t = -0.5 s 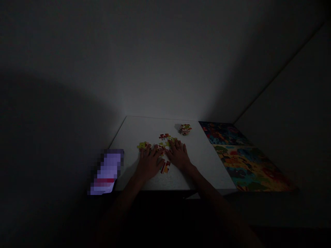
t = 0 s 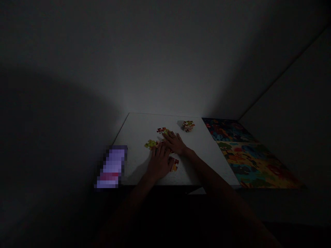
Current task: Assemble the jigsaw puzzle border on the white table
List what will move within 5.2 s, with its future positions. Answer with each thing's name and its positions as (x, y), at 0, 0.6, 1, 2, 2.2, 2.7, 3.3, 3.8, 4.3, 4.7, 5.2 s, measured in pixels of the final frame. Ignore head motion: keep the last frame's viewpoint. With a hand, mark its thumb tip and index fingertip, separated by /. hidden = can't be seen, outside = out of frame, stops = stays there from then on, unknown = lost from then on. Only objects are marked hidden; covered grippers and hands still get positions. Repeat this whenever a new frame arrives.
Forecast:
left hand: (172, 158)/(170, 148) (181, 160)/(179, 150) (190, 159)/(190, 147) (189, 149)/(191, 140) (187, 153)/(191, 139) (175, 138)/(176, 133) (158, 140)/(155, 133) (158, 144)/(153, 135) (160, 147)/(151, 140) (164, 149)/(156, 142) (169, 157)/(165, 144)
right hand: (164, 140)/(163, 134) (155, 140)/(155, 133) (145, 150)/(147, 137) (176, 136)/(174, 131) (189, 144)/(187, 136) (184, 150)/(186, 142) (176, 154)/(179, 142) (167, 144)/(177, 134) (161, 134)/(174, 128) (155, 131)/(171, 126) (141, 135)/(150, 127)

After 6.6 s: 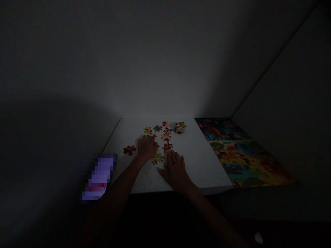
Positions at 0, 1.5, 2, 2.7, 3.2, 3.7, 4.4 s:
loose colorful jigsaw pieces: (158, 143) (151, 142) (150, 141) (148, 140) (149, 138) (151, 138) (147, 135)
left hand: (155, 143)/(153, 137) (160, 163)/(155, 152) (170, 166)/(170, 157) (172, 153)/(175, 146) (165, 146)/(167, 140) (156, 138)/(159, 134) (151, 140)/(144, 133)
right hand: (159, 170)/(168, 154) (148, 137)/(154, 130) (139, 139)/(145, 129) (133, 147)/(138, 138) (157, 133)/(158, 130) (148, 154)/(158, 142) (154, 137)/(159, 131)

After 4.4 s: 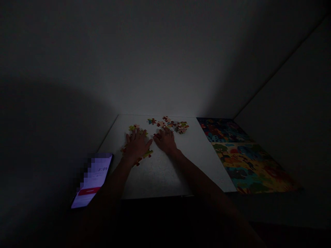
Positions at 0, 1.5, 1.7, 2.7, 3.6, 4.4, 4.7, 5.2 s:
loose colorful jigsaw pieces: (147, 134) (145, 130) (144, 130) (138, 126) (137, 125) stops
stack of jigsaw pieces: (182, 127) (182, 127) (182, 127) (182, 127) (182, 127) (181, 127) (180, 126) (173, 129)
left hand: (151, 140)/(144, 131) (148, 138)/(142, 130) (146, 135)/(141, 129) (139, 129)/(136, 127) (148, 133)/(146, 128) (142, 131)/(138, 127) (147, 131)/(147, 126) (156, 135)/(158, 130)
right hand: (154, 137)/(159, 130) (152, 135)/(154, 128) (151, 136)/(151, 130) (145, 128)/(150, 124) (157, 126)/(153, 122) (181, 124)/(182, 120) (175, 130)/(180, 122) (169, 136)/(172, 126)

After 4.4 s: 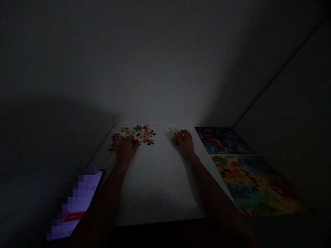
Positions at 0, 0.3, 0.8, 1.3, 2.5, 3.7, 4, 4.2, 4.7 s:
stack of jigsaw pieces: (178, 138) (177, 136) (170, 140) (167, 144) (174, 148) (170, 157) (171, 160) (170, 163) (171, 165)
left hand: (137, 142)/(133, 138) (142, 142)/(143, 137) (152, 147)/(154, 142) (155, 150)/(159, 141) (169, 153)/(171, 145) (162, 165)/(166, 155) (160, 172)/(163, 159) (154, 174)/(159, 162) (156, 170)/(158, 159)
right hand: (178, 135)/(179, 130) (172, 141)/(177, 132) (166, 147)/(168, 137) (164, 149)/(165, 141) (177, 152)/(176, 144) (170, 164)/(172, 152) (167, 172)/(169, 158) (166, 179)/(166, 164) (161, 193)/(160, 175)

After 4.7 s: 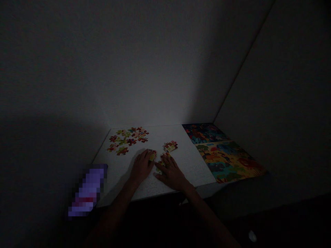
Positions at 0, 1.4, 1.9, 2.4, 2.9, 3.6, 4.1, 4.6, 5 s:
left hand: (151, 161)/(152, 152) (164, 138)/(166, 132) (158, 144)/(160, 141) (158, 150)/(157, 145) (152, 157)/(151, 150) (155, 167)/(153, 158) (164, 170)/(162, 160) (167, 171)/(163, 159) (169, 169)/(168, 158)

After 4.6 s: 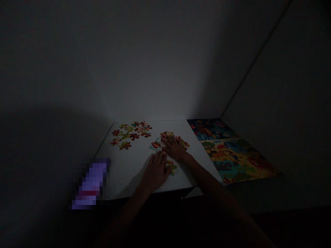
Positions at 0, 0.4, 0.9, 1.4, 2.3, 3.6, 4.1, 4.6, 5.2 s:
left hand: (170, 167)/(166, 155) (173, 166)/(171, 154) (182, 156)/(177, 144) (175, 145)/(176, 138) (157, 144)/(159, 139) (163, 161)/(164, 152) (171, 155)/(168, 146) (169, 147)/(169, 137) (170, 140)/(169, 134)
right hand: (163, 148)/(163, 139) (168, 143)/(168, 134) (177, 139)/(174, 135) unknown

